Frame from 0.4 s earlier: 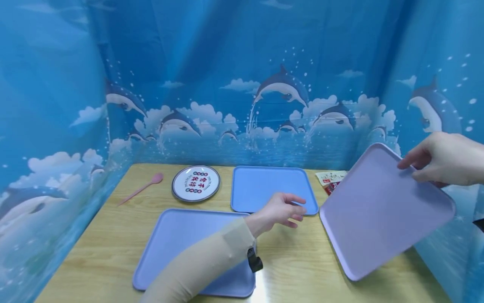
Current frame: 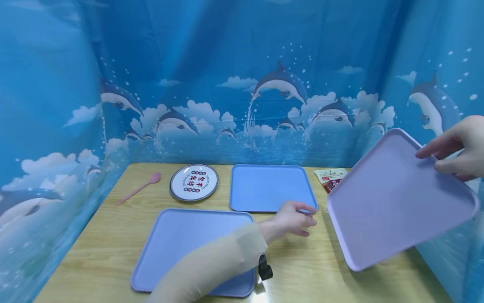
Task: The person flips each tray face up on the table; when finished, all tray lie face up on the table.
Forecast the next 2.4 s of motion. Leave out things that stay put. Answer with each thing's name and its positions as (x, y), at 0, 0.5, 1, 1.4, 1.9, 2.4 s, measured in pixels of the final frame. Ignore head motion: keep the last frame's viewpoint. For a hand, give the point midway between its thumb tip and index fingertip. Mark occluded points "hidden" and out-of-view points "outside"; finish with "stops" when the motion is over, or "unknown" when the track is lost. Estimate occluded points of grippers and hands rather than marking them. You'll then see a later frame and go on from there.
light purple tray: hidden (385, 189) (354, 197) (330, 215) (328, 232) hidden
left hand: (316, 218) (308, 205) (277, 192) (266, 202) (270, 215) unknown

